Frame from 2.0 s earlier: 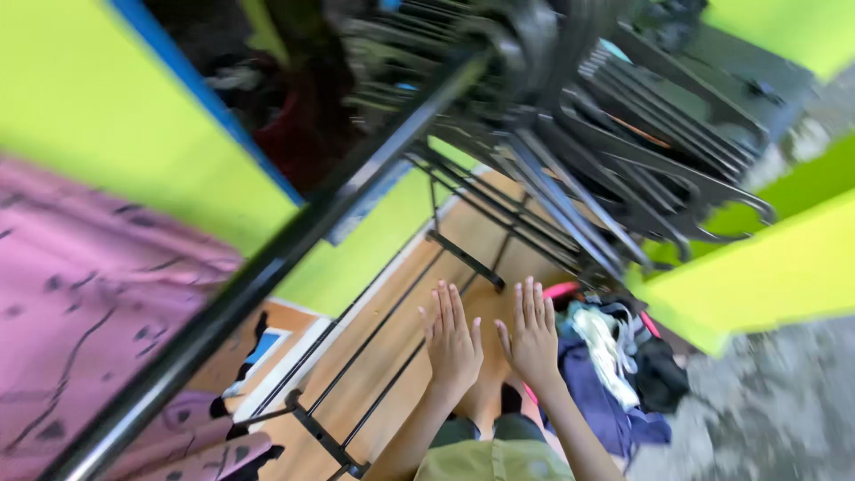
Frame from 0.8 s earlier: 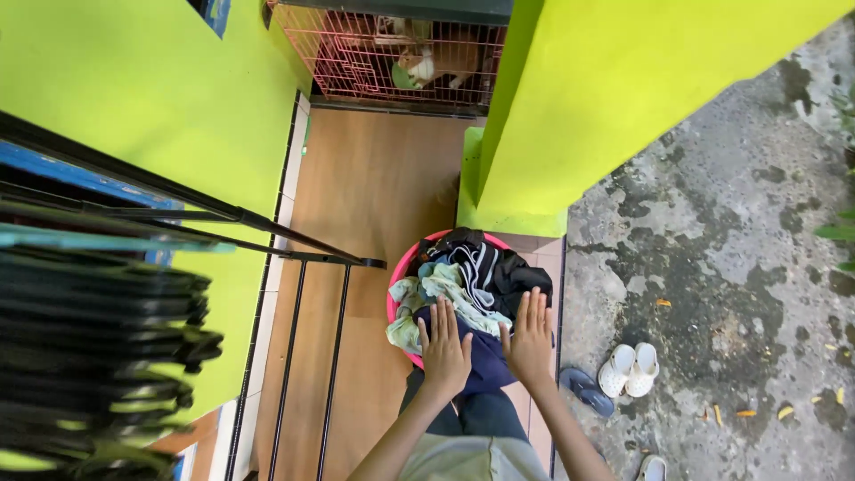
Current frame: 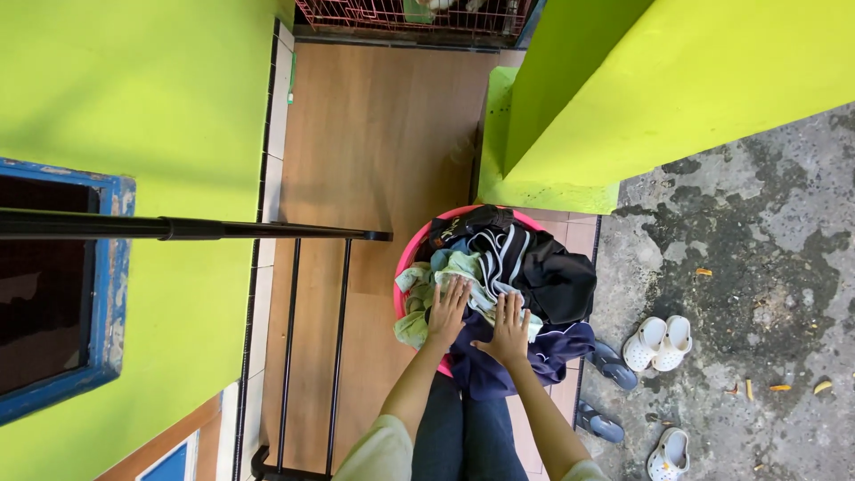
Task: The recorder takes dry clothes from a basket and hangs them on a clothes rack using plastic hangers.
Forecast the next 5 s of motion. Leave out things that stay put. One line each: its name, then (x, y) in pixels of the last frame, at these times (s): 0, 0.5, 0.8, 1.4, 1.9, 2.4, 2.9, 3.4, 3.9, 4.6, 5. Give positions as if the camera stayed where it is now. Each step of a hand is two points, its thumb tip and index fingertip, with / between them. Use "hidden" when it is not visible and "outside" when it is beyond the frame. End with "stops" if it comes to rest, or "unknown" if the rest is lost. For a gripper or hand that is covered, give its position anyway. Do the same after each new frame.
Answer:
navy shirt with white piping: (514, 361) (514, 361) (529, 365) (503, 332) (498, 337) (504, 364) (506, 357) (505, 353) (526, 338) (506, 348) (511, 353)
pale green patterned garment: (465, 274) (460, 298) (461, 325) (494, 258) (499, 272) (521, 315) (514, 299) (508, 301) (502, 295) (481, 279) (520, 301)
black garment with white stripes: (502, 257) (494, 285) (490, 292) (540, 257) (540, 271) (531, 282) (549, 289) (541, 295) (538, 273) stops
light blue garment: (448, 257) (448, 257) (448, 257) (448, 257) (447, 277) (466, 318) (451, 325) (449, 347) stops
black and royal blue garment: hidden hidden hidden hidden hidden (462, 259) (462, 259) (465, 263) (455, 260) (429, 271) (434, 300)
left hand: (465, 321)/(470, 279) (456, 316)/(452, 313) (468, 330)/(468, 329) (450, 331)/(412, 301) (449, 289)/(433, 292) (468, 349)/(470, 354) (450, 362)/(441, 352) (449, 279)/(451, 253) (451, 279)/(451, 278) (429, 303)/(435, 300) (408, 326)/(421, 319)
right hand: (472, 344)/(504, 293) (480, 347)/(484, 331) (464, 380)/(488, 338) (537, 293)/(554, 288) (527, 315)/(547, 315) (539, 344)/(552, 343) (536, 332)/(547, 336) (513, 348)/(541, 340) (492, 348)/(539, 326) (488, 333)/(501, 301) (474, 344)/(497, 307)

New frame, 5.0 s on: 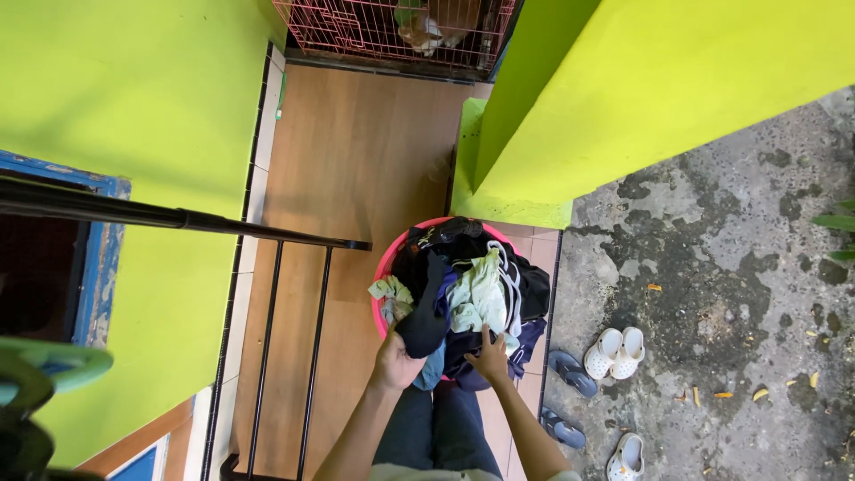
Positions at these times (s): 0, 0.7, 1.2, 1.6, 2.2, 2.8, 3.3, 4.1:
navy shirt with white piping: (488, 358) (488, 358) (494, 348) (500, 353) (503, 344) (544, 292) (471, 257) (473, 281)
black and royal blue garment: (429, 307) (476, 366) (480, 284) (470, 303) stops
left hand: (403, 335)/(415, 327) (429, 320)/(466, 305) (488, 278)/(481, 276) (447, 344)/(440, 299) (474, 377)/(476, 315) (478, 291)/(485, 271) (403, 233)/(417, 205) (424, 268)/(393, 197)
right hand: (464, 356)/(486, 320) (456, 312)/(456, 293) (487, 315)/(498, 298) (482, 354)/(495, 340) (494, 350)/(490, 347) (625, 335)/(616, 305) (572, 314)/(572, 293) (470, 290)/(463, 250)

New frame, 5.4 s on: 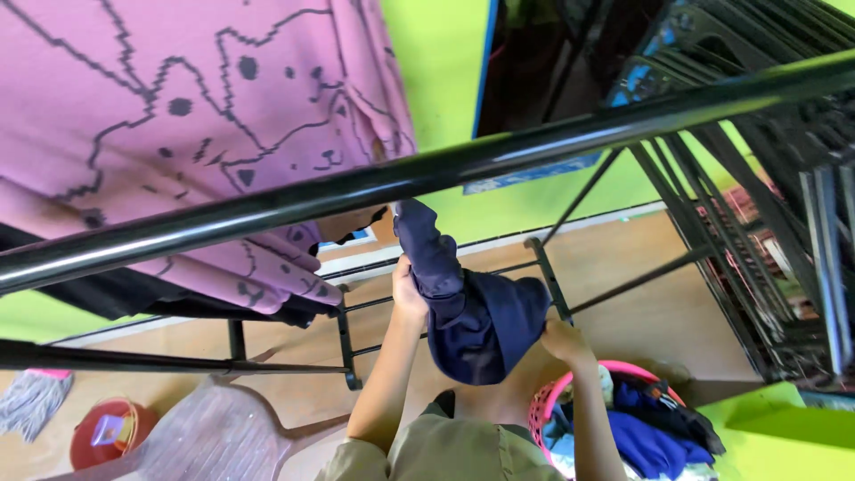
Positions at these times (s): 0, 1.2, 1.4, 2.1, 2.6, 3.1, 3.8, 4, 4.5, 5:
navy shirt with white piping: (474, 314) (414, 257) (430, 252) (412, 290) (416, 293) (441, 282) (442, 286) (452, 273) (434, 232) (445, 268)
left hand: (415, 253)/(434, 240) (296, 240)/(273, 234) (413, 259)/(365, 217) (395, 254)/(398, 236) (345, 295)/(305, 264) (386, 324)/(372, 308) (353, 291)/(360, 263) (356, 275)/(351, 258) (302, 240)/(292, 218) (319, 289)/(322, 274)
right hand: (534, 323)/(538, 324) (481, 182)/(475, 179) (435, 211)/(446, 219) (456, 299)/(448, 267) (470, 272)/(461, 235) (491, 237)/(492, 227) (486, 235)/(524, 238) (499, 206)/(515, 209) (569, 156)/(549, 130) (556, 253)/(561, 255)

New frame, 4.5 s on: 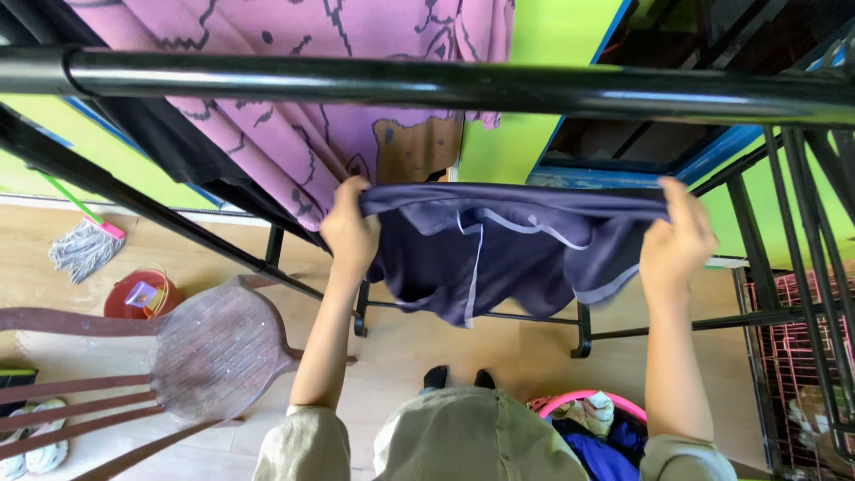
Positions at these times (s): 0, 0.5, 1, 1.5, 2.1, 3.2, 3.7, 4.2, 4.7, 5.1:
navy shirt with white piping: (501, 247) (491, 285) (555, 351) (532, 340) (443, 308) (491, 331) (486, 319) (478, 333) (498, 329) (487, 332)
black plastic hanger: hidden hidden hidden hidden outside (748, 443) (763, 415) (696, 429) (736, 428) (718, 417)
left hand: (372, 213)/(371, 190) (367, 264)/(373, 251) (501, 420)/(524, 331) (452, 263)/(455, 254) (454, 279)/(462, 268) (477, 304)/(488, 272) (463, 300)/(475, 275) (467, 303)/(481, 275) (469, 303)/(484, 277) (477, 305)/(494, 278)
right hand: (662, 217)/(652, 186) (605, 308)/(609, 311) (598, 317)/(599, 322) (638, 365)/(668, 382) outside outside outside outside outside outside

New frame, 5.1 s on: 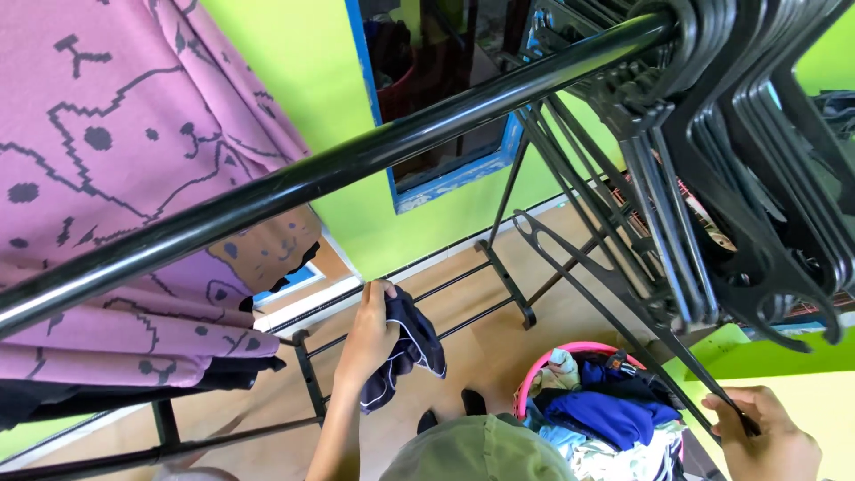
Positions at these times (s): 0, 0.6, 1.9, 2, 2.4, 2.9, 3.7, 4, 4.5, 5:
navy shirt with white piping: (407, 345) (410, 338) (248, 358) (254, 360) (298, 356) (315, 365) (358, 335) (364, 331) (374, 328) (391, 313)
black plastic hanger: (628, 305) (618, 348) (366, 291) (364, 297) (362, 294) (357, 293) (350, 301) (353, 299) (365, 310) (376, 313)
left hand: (387, 325)/(389, 293) (382, 322)/(383, 293) (291, 301)/(292, 266) (272, 285)/(272, 266) (313, 298)/(302, 294) (302, 305)/(300, 305) (324, 325)/(308, 332) (334, 334)/(323, 317) (344, 358)/(340, 326) (354, 354)/(357, 319)
right hand: (718, 405)/(722, 399) (673, 392)/(683, 391) (426, 289)/(414, 278) (430, 287)/(417, 275) (419, 287)/(411, 274) (385, 309)/(391, 297) (438, 226)/(447, 217) (431, 225)/(444, 217) (470, 222)/(491, 205) (460, 197)/(481, 196)

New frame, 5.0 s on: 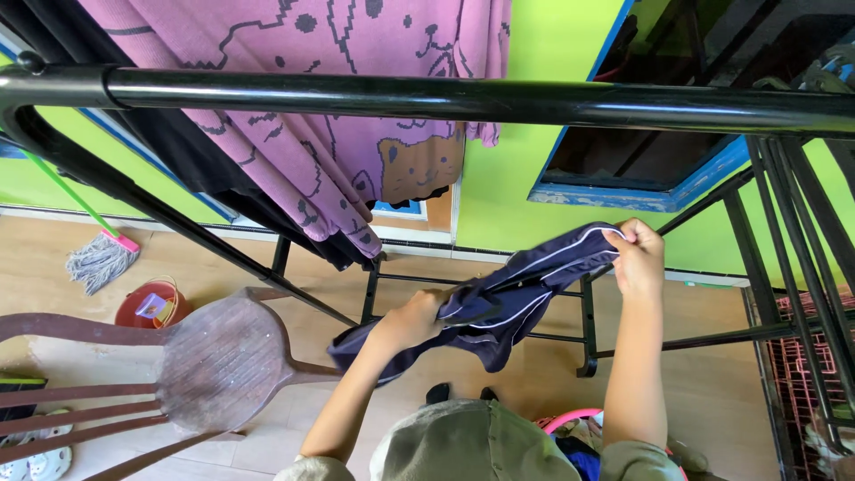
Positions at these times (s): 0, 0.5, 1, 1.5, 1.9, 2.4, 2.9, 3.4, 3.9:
navy shirt with white piping: (488, 305) (495, 295) (478, 291) (483, 294) (480, 307) (478, 314) (497, 315) (514, 288) (518, 286)
black plastic hanger: (474, 297) (475, 290) (483, 254) (484, 262) (458, 273) (493, 272) (535, 273) (533, 238) (518, 266)
left hand: (441, 322)/(456, 293) (449, 305)/(445, 296) (509, 345)/(510, 313) (479, 271)/(472, 239) (434, 249)/(430, 251) (489, 280)/(479, 261) (544, 276)/(525, 266) (489, 253)/(482, 233) (459, 223)/(459, 212)
right hand: (603, 234)/(626, 243) (571, 288)/(578, 261) (572, 277)/(580, 267) (576, 287)/(584, 274) (551, 306)/(557, 295) (592, 292)/(598, 277) (537, 277)/(547, 252) (537, 230)/(535, 222) (525, 258)/(519, 254)

